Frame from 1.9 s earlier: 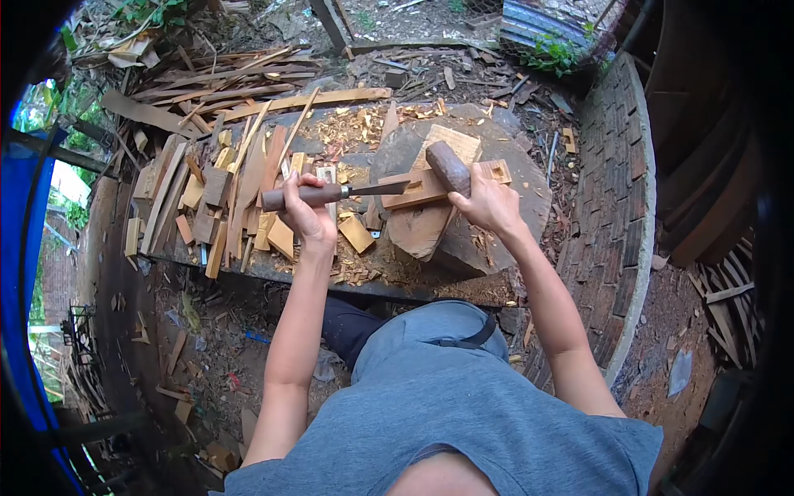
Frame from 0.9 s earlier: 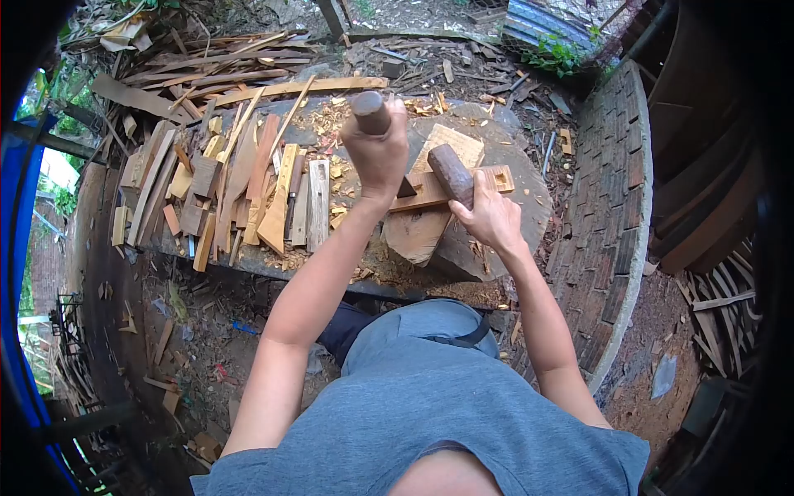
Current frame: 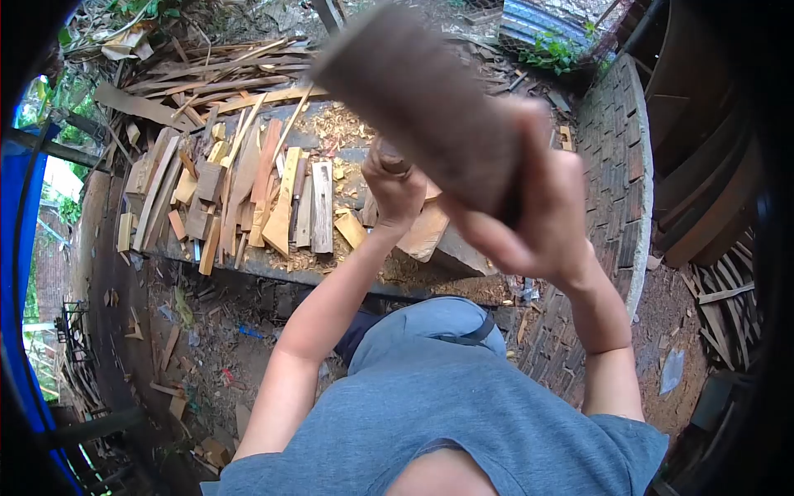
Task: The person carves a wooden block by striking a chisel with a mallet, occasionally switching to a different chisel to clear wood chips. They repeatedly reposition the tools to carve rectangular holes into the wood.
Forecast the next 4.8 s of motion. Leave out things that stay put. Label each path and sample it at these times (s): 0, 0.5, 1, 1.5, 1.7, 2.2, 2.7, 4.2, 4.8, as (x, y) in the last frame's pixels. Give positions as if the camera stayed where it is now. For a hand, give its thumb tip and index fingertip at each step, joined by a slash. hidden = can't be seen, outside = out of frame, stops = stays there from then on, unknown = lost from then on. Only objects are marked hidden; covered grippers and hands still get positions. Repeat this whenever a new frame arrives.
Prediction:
wooden-handled chisel: (395, 161) (357, 214) (329, 178) (373, 135) (381, 126) (383, 130) (388, 121) (368, 129) (360, 140)
dark wooden mallet: (424, 114) (459, 175) (464, 181) (462, 181) (461, 180) (461, 179) (460, 174) (460, 167) (457, 164)
left hand: (423, 147)/(410, 140) (380, 192)/(368, 197) (261, 154)/(281, 166) (309, 76)/(347, 82) (316, 67)/(368, 82) (328, 76)/(371, 97) (403, 77)/(398, 87) (365, 82)/(360, 90) (340, 90)/(335, 103)
right hand: (461, 196)/(482, 107) (465, 205)/(486, 173) (469, 210)/(492, 175) (467, 211)/(491, 176) (467, 211)/(491, 176) (465, 209)/(490, 177) (465, 204)/(490, 171) (466, 195)/(488, 162) (461, 192)/(485, 162)

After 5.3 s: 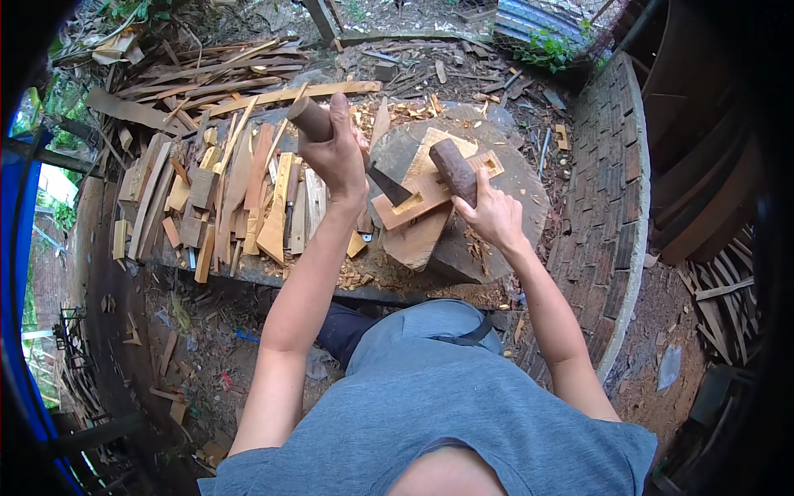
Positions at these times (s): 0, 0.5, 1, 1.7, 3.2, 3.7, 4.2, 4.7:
wooden-handled chisel: (354, 155) (376, 149) (354, 155) (369, 152) (411, 173) (391, 156) (426, 169) (444, 177)
dark wooden mallet: (455, 172) (453, 172) (453, 172) (453, 173) (505, 192) (463, 215) (487, 204) (535, 175)
wooden block with rectangular holes: (438, 190) (438, 189) (437, 190) (440, 191) (423, 203) stops
left hand: (342, 98)/(338, 117) (383, 137)/(363, 110) (362, 106)/(360, 121) (376, 104)/(377, 126) (440, 181)/(424, 177) (428, 159)/(417, 172) (453, 180)/(443, 184) (472, 193)/(459, 197)
right hand: (457, 201)/(483, 171) (456, 202)/(481, 168) (455, 200)/(480, 168) (456, 201)/(482, 168) (495, 227)/(507, 196) (461, 236)/(479, 221) (482, 224)/(493, 217) (525, 206)/(533, 177)

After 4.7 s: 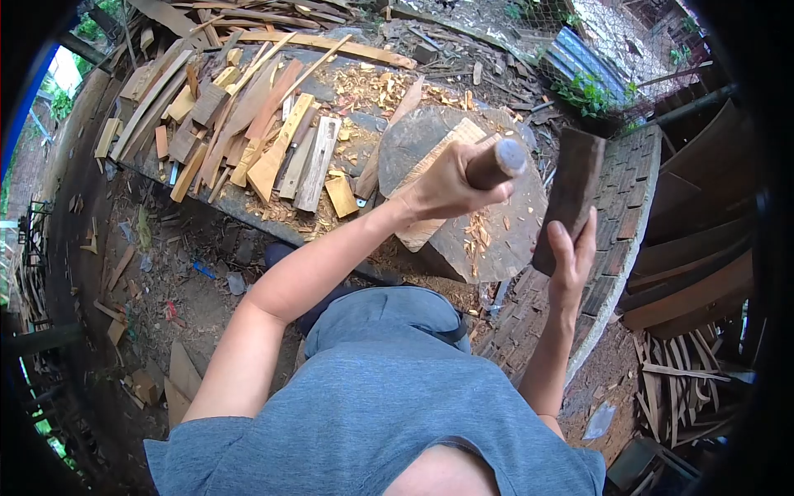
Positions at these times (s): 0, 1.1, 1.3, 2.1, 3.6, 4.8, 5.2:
wooden-handled chisel: (490, 167) (483, 176) (477, 176) (478, 250) (490, 182) (452, 131) (429, 119)
dark wooden mallet: (569, 198) (612, 199) (531, 182) (482, 180) (548, 201) (569, 234) (545, 226)
left hand: (512, 193)/(498, 191) (501, 200)/(487, 194) (504, 194)/(493, 187) (493, 280)/(501, 265) (508, 195)/(500, 189) (479, 148)/(473, 152) (460, 132)/(451, 137)
right hand: (554, 222)/(565, 200) (592, 234)/(601, 188) (512, 251)/(550, 196) (476, 203)/(499, 192) (535, 254)/(563, 208) (558, 256)/(572, 233) (534, 247)/(543, 224)

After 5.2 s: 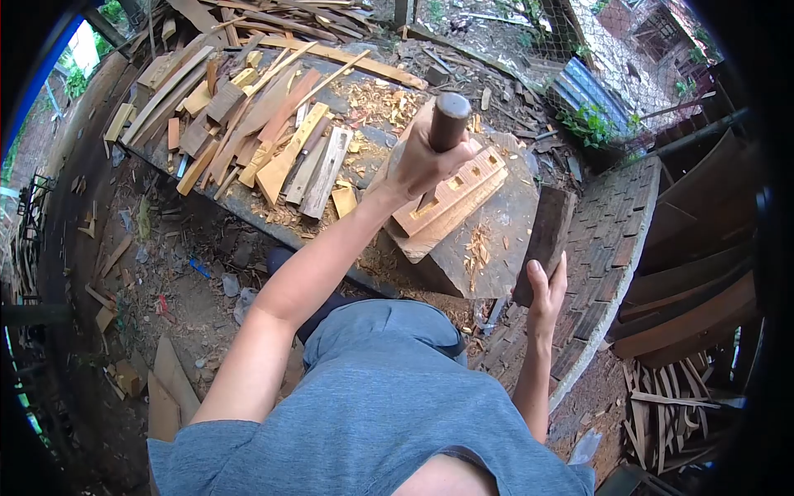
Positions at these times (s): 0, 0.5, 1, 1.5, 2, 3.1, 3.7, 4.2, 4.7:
wooden-handled chisel: (444, 134) (470, 163) (486, 211) (490, 230) (475, 177) (428, 144) (390, 155) (406, 170) (437, 142)
dark wooden mallet: (545, 243) (568, 220) (614, 233) (593, 261) (515, 195) (463, 166) stops
left hand: (472, 148)/(463, 153) (487, 181)/(480, 183) (503, 222)/(509, 208) (514, 245)/(507, 232) (498, 188)/(500, 184) (446, 95)/(438, 113) (360, 97)/(354, 100) (428, 153)/(397, 133) (457, 140)/(440, 122)
right hand: (533, 261)/(542, 242) (554, 246)/(563, 219) (569, 291)/(607, 241) (563, 299)/(593, 257) (508, 202)/(507, 194) (460, 194)/(489, 174) stops

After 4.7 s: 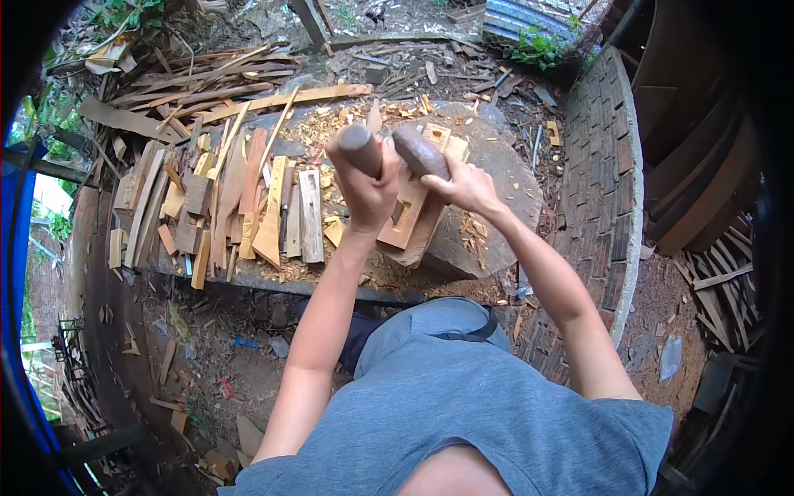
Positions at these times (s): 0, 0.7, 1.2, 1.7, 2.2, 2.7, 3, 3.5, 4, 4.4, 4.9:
wooden-handled chisel: (366, 159) (336, 184) (336, 187) (327, 174) (345, 178) (374, 158) (364, 165) (348, 176) (348, 180) (326, 195) (347, 189)
dark wooden mallet: (422, 154) (324, 136) (427, 160) (426, 164) (426, 162) (432, 139) (361, 150) (398, 121) (433, 167) stops
wooden block with rectangular holes: (413, 186) (394, 235) (412, 189) stops
left hand: (385, 146)/(357, 141) (358, 165)/(307, 148) (311, 151)/(296, 157) (299, 126)/(288, 138) (343, 135)/(319, 143) (401, 141)/(368, 139) (384, 148)/(346, 137) (348, 137)/(316, 141) (332, 134)/(315, 141) (290, 152)/(287, 169) (349, 152)/(333, 164)
right hand: (428, 181)/(448, 149) (376, 196)/(382, 112) (437, 186)/(455, 158) (435, 194)/(456, 161) (435, 192)/(454, 164) (435, 159)/(449, 144) (407, 193)/(416, 135) (412, 149)/(427, 119) (443, 199)/(460, 168) stops

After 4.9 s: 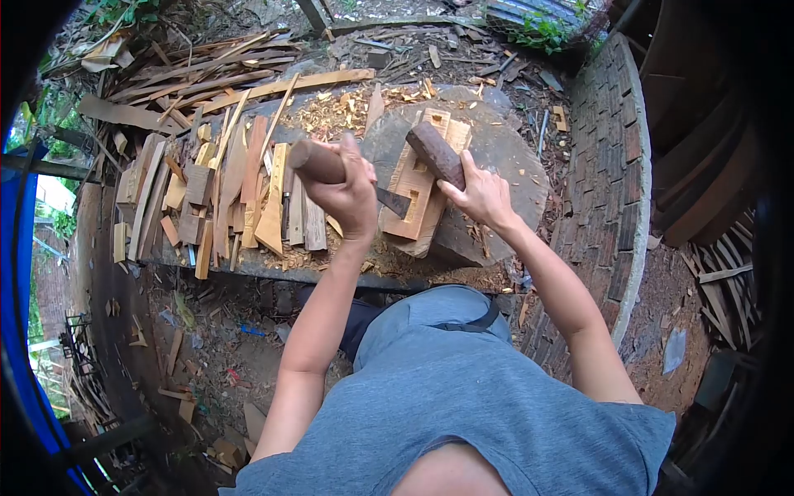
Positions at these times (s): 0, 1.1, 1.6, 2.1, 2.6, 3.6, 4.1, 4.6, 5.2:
wooden-handled chisel: (345, 177) hidden (354, 153) (330, 150) (344, 151) (341, 151) (337, 159) (333, 163) (345, 180)
dark wooden mallet: (437, 155) (333, 162) (435, 159) (426, 149) (421, 156) (421, 156) (322, 73) (308, 99) (419, 145)
wooden block with rectangular holes: (416, 175) (411, 216) (414, 173) (413, 171) (413, 172) (410, 172) (396, 179) (396, 179) (416, 179)
left hand: (345, 139)/(329, 152) (310, 149)/(286, 147) (345, 107)/(328, 116) (312, 105)/(298, 114) (342, 108)/(329, 119) (328, 109)/(314, 116) (334, 124)/(316, 121) (323, 127)/(309, 129) (317, 147)/(310, 152)
right hand: (445, 185)/(465, 158) (376, 187)/(384, 140) (445, 188)/(463, 157) (438, 179)/(450, 149) (436, 185)/(440, 143) (435, 184)/(441, 142) (340, 125)/(354, 74) (326, 127)/(335, 78) (431, 176)/(445, 144)

